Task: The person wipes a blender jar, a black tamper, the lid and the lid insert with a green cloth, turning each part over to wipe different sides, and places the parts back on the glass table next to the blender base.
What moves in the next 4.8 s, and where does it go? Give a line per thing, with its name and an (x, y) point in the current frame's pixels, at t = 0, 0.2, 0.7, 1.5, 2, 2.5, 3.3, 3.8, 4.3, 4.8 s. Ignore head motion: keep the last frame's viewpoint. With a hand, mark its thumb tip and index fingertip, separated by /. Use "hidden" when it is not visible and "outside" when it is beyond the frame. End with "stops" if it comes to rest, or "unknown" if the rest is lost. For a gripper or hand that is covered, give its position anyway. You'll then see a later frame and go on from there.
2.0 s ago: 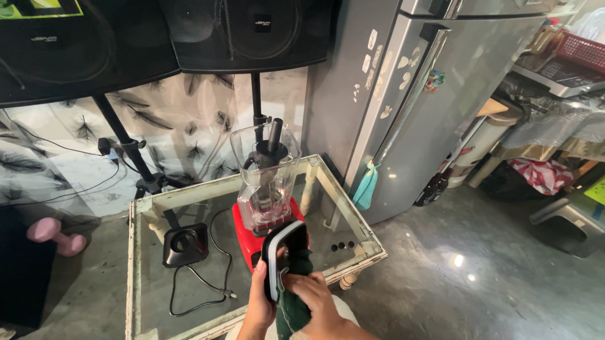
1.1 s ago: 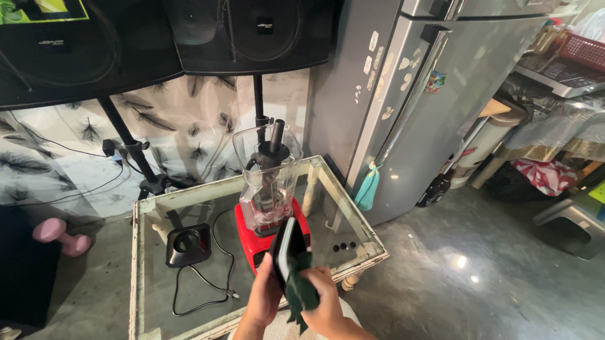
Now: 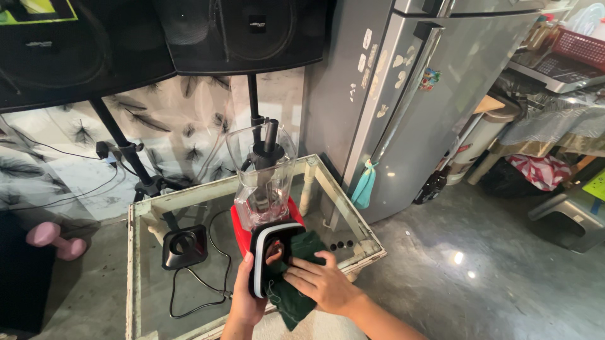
black blender lid with white seal: (275, 255) (277, 254) (274, 250) (266, 249) (269, 254) (274, 242) (279, 243) (270, 249) (274, 243) (281, 245)
dark green cloth: (296, 285) (295, 285) (289, 285) (278, 291) (283, 291) (288, 275) (275, 281) (288, 286) (276, 286) (284, 280)
left hand: (247, 256)/(274, 248) (248, 253)/(276, 248) (251, 258)/(276, 247) (238, 260)/(267, 250) (241, 257)/(270, 249) (236, 246)/(276, 246) (248, 254)/(270, 241) (235, 252)/(268, 244) (238, 259)/(274, 245) (247, 267)/(274, 273)
right hand: (298, 297)/(286, 276) (295, 300)/(288, 274) (280, 302)/(282, 276) (276, 321)/(266, 278) (290, 309)/(276, 279) (283, 295)/(286, 270) (268, 290)/(272, 272) (287, 304)/(281, 275) (266, 309)/(270, 272) (268, 301)/(266, 270)

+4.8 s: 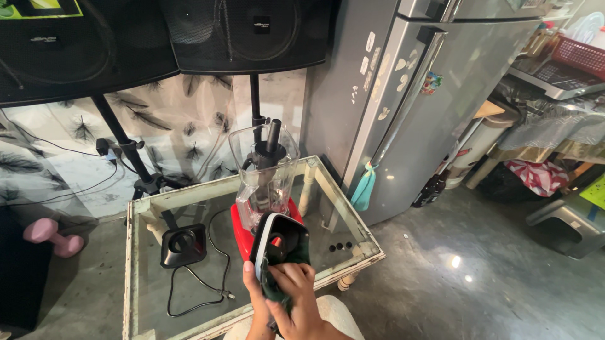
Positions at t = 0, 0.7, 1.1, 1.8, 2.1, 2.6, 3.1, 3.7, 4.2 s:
black blender lid with white seal: (280, 246) (280, 247) (279, 255) (285, 269) (289, 269) (290, 262) (286, 256) (294, 240) (283, 258)
dark green cloth: (284, 280) (290, 269) (318, 256) (291, 230) (291, 231) (318, 240) (283, 251) (294, 271) (317, 228)
left hand: (246, 267)/(273, 273) (245, 261)/(274, 246) (241, 261)/(270, 242) (255, 264)/(288, 254) (256, 266)/(290, 254) (256, 264)/(288, 250) (255, 265)/(278, 250) (268, 262)/(291, 253) (248, 257)/(276, 242)
right hand: (267, 301)/(266, 270) (292, 296)/(290, 277) (336, 250)/(333, 243) (297, 247)/(274, 221) (306, 241)/(288, 216) (319, 216)/(326, 205) (275, 277)/(272, 241) (293, 304)/(270, 283) (318, 249)/(308, 226)

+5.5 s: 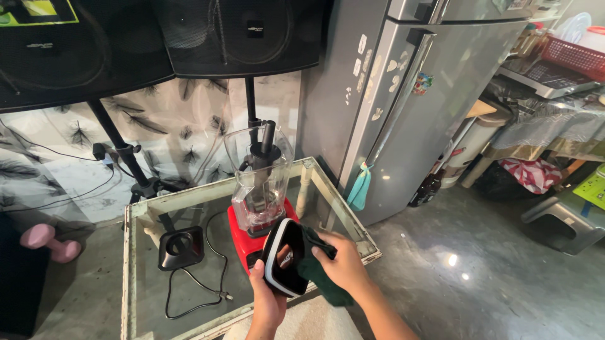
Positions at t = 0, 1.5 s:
black blender lid with white seal: (286, 258) (221, 245)
dark green cloth: (323, 270) (301, 171)
left hand: (257, 261)/(285, 247) (204, 273)/(190, 227)
right hand: (314, 249)/(314, 232) (267, 133)/(266, 119)

